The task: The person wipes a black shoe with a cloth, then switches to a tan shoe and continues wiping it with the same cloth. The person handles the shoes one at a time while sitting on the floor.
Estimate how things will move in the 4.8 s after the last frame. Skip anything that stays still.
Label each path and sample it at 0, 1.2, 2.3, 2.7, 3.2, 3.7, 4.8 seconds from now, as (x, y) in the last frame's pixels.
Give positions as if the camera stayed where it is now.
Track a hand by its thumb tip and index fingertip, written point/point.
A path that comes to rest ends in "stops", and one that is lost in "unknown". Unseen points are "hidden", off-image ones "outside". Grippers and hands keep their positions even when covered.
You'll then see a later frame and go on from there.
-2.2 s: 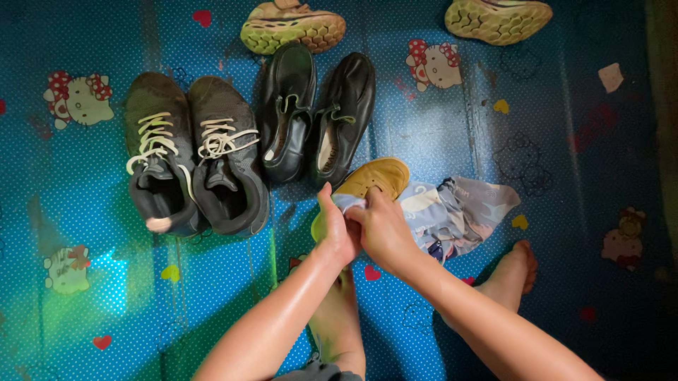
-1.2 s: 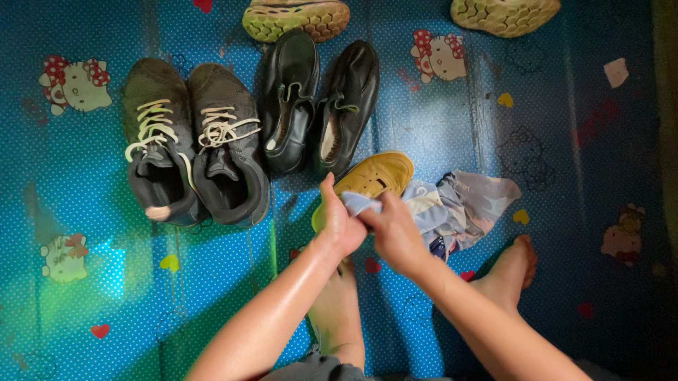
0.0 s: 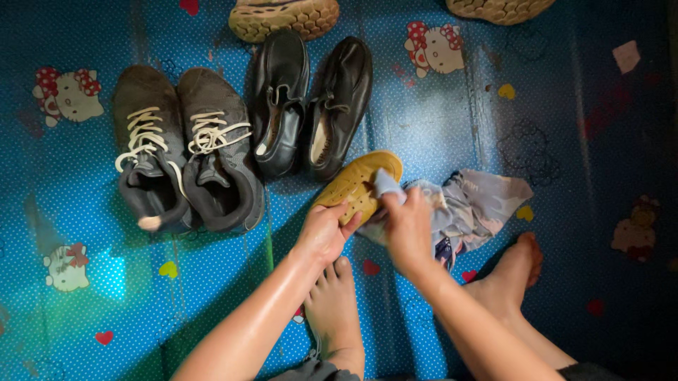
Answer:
tan shoe: (357, 190) (356, 193) (368, 206) (373, 212) (368, 219) (372, 203) (373, 224)
blue patterned cloth: (464, 212) (463, 208) (349, 189) (398, 156) (393, 166) (446, 167) (385, 138)
left hand: (346, 203)/(351, 192) (321, 217)/(327, 209) (356, 226)/(361, 209) (382, 245)/(348, 206) (372, 247)/(343, 217) (385, 210)/(365, 180) (382, 201)/(366, 193)
right hand: (387, 217)/(382, 199) (396, 176)/(397, 155) (355, 222)/(369, 184) (412, 162)/(416, 149) (403, 158)/(403, 155) (473, 142)/(465, 143) (405, 138)/(403, 133)

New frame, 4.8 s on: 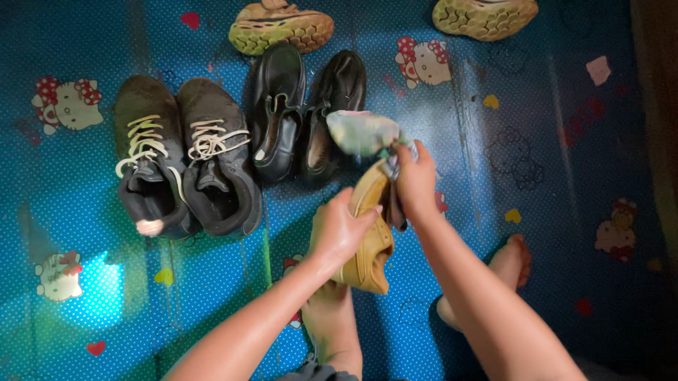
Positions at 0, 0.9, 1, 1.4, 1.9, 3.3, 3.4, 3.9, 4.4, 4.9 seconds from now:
tan shoe: (370, 231) (370, 205) (375, 206) (367, 216) (357, 228) (368, 210) (370, 210) (351, 215) (349, 221) (350, 221)
blue patterned cloth: (379, 148) (398, 194) (406, 197) (347, 156) (382, 191) (405, 198) (408, 199) (385, 202) (380, 209) (384, 197)
left hand: (378, 208)/(363, 201) (376, 205)/(370, 169) (375, 210)/(372, 167) (360, 222)/(360, 200) (361, 261)/(357, 204) (354, 232)/(354, 190) (354, 234)/(352, 193) (348, 226)/(344, 197) (357, 232)/(347, 213) (345, 212)/(348, 209)
right hand: (398, 148)/(396, 143) (396, 172)/(384, 175) (405, 171)/(393, 179) (353, 196)/(366, 173) (381, 199)/(389, 183) (399, 177)/(408, 181) (403, 172)/(410, 177) (382, 181)/(398, 190) (370, 200)/(379, 205) (389, 159)/(408, 174)

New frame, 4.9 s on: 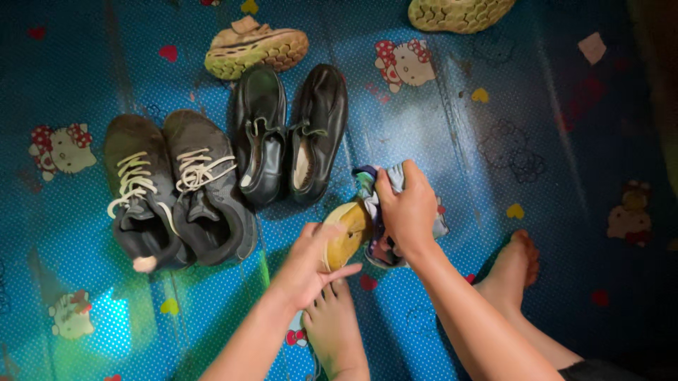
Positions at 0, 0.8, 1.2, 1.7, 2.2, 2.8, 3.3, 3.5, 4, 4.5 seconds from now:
tan shoe: (344, 233) (355, 208) (372, 179) (337, 201) (336, 203) (372, 183) (351, 232) (360, 220) (363, 218) (356, 231)
blue patterned cloth: (376, 206) (370, 249) (346, 210) (378, 203) (395, 184) (343, 195) (367, 231) (396, 218) (400, 217) (375, 209)
left hand: (337, 226)/(342, 221) (313, 202)/(340, 206) (308, 197)/(333, 198) (301, 194)/(328, 192) (307, 193)/(332, 192) (326, 207)/(339, 197) (353, 236)/(351, 210) (355, 240)/(350, 209) (356, 247)/(347, 213) (361, 268)/(342, 214)
right hand: (378, 167)/(399, 181) (329, 271)/(339, 254) (346, 230)/(360, 205) (379, 214)/(385, 198) (393, 201)/(396, 179) (347, 202)/(355, 172) (371, 218)/(374, 202) (400, 187)/(403, 176) (413, 182)/(418, 178) (365, 206)/(386, 178)

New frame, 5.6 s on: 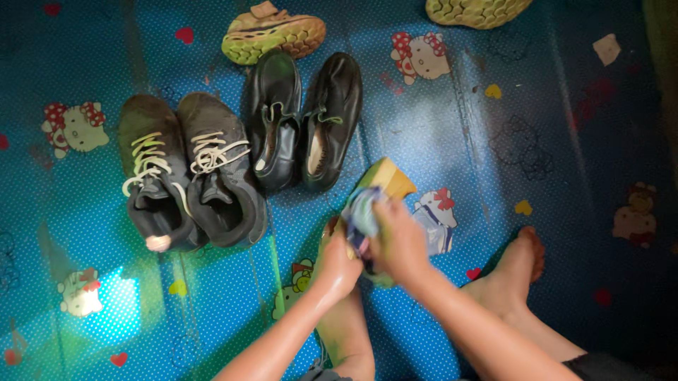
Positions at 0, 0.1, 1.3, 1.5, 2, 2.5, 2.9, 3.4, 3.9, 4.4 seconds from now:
tan shoe: (379, 188) (365, 211) (356, 220) (362, 212) (358, 208) (358, 207) (353, 204) (365, 191) (381, 196) (372, 205)
blue patterned cloth: (371, 217) (391, 205) (382, 207) (395, 205) (391, 209) (385, 185) (379, 199) (413, 190) (471, 154) (418, 195)
left hand: (355, 255)/(353, 222) (358, 258)/(349, 205) (356, 255)/(344, 207) (359, 259)/(345, 208) (347, 223)/(349, 209) (352, 218)/(354, 207) (343, 210)/(353, 212) (354, 215)/(342, 196) (372, 236)/(355, 186) (363, 242)/(352, 202)
right hand: (374, 232)/(376, 204) (401, 186)/(403, 163) (387, 203)/(395, 180) (406, 176)/(420, 154) (400, 197)/(407, 182) (387, 173)/(399, 143) (378, 195)/(390, 163) (420, 154)/(439, 142) (469, 148)/(482, 117) (397, 198)/(393, 179)

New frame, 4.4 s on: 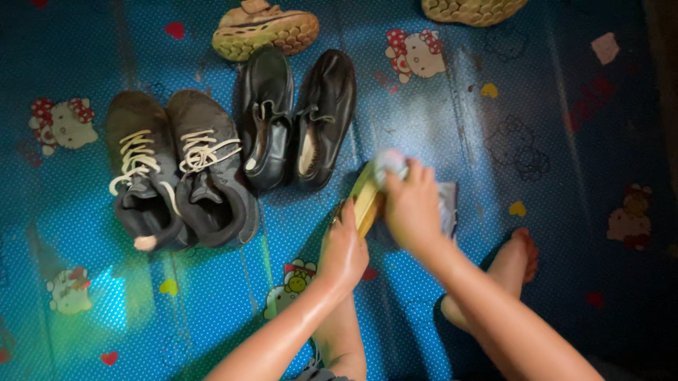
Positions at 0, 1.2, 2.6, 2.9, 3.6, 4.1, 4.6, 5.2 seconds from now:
tan shoe: (367, 201) (375, 200) (376, 173) (355, 208) (364, 198) (365, 198) (362, 199) (350, 206)
blue patterned cloth: (413, 190) (417, 208) (406, 208) (414, 197) (421, 199) (409, 202) (402, 205) (422, 205)
left hand: (358, 238)/(347, 198) (366, 246)/(348, 194) (358, 230)/(346, 205) (356, 237)/(340, 200) (354, 240)/(339, 199) (362, 241)/(344, 191) (367, 231)/(340, 178) (364, 221)/(334, 176)
right hand: (391, 194)/(388, 175) (404, 184)/(399, 156) (363, 233)/(355, 213) (379, 203)/(374, 189) (392, 176)/(385, 161) (398, 170)/(386, 153) (397, 199)/(393, 187) (378, 218)/(377, 203)

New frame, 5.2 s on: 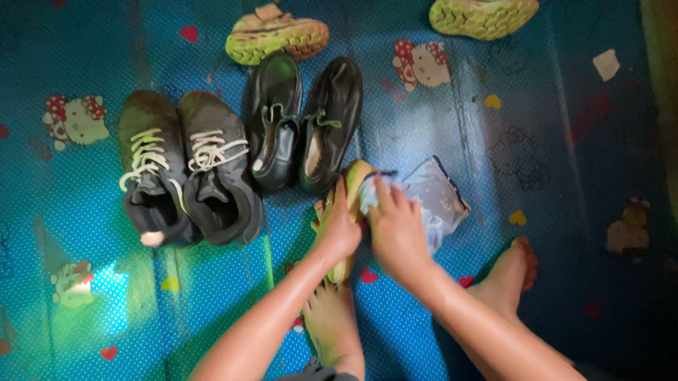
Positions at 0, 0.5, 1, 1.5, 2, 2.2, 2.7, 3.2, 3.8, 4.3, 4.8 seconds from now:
tan shoe: (353, 206) (352, 204) (354, 202) (358, 200) (352, 206) (355, 203) (387, 189) (367, 185) (364, 190) (363, 194) (339, 224)
blue patterned cloth: (424, 206) (428, 197) (425, 192) (431, 191) (431, 198) (440, 195) (434, 184) (386, 168) (380, 160) (400, 182) (361, 187)
left hand: (366, 222)/(337, 176) (360, 220)/(337, 179) (360, 215)/(340, 176) (365, 217)/(341, 171) (361, 218)/(334, 172) (362, 219)/(335, 172) (402, 223)/(366, 148) (392, 210)/(358, 153) (386, 216)/(350, 159) (375, 218)/(341, 154) (351, 215)/(322, 163)
right hand: (379, 219)/(379, 203) (375, 209)/(375, 198) (367, 192)/(363, 169) (391, 176)/(379, 156) (385, 214)/(371, 183) (398, 186)/(383, 165) (438, 180)/(425, 155) (395, 195)/(388, 180) (396, 186)/(386, 170) (428, 200)/(403, 168) (369, 218)/(350, 209)

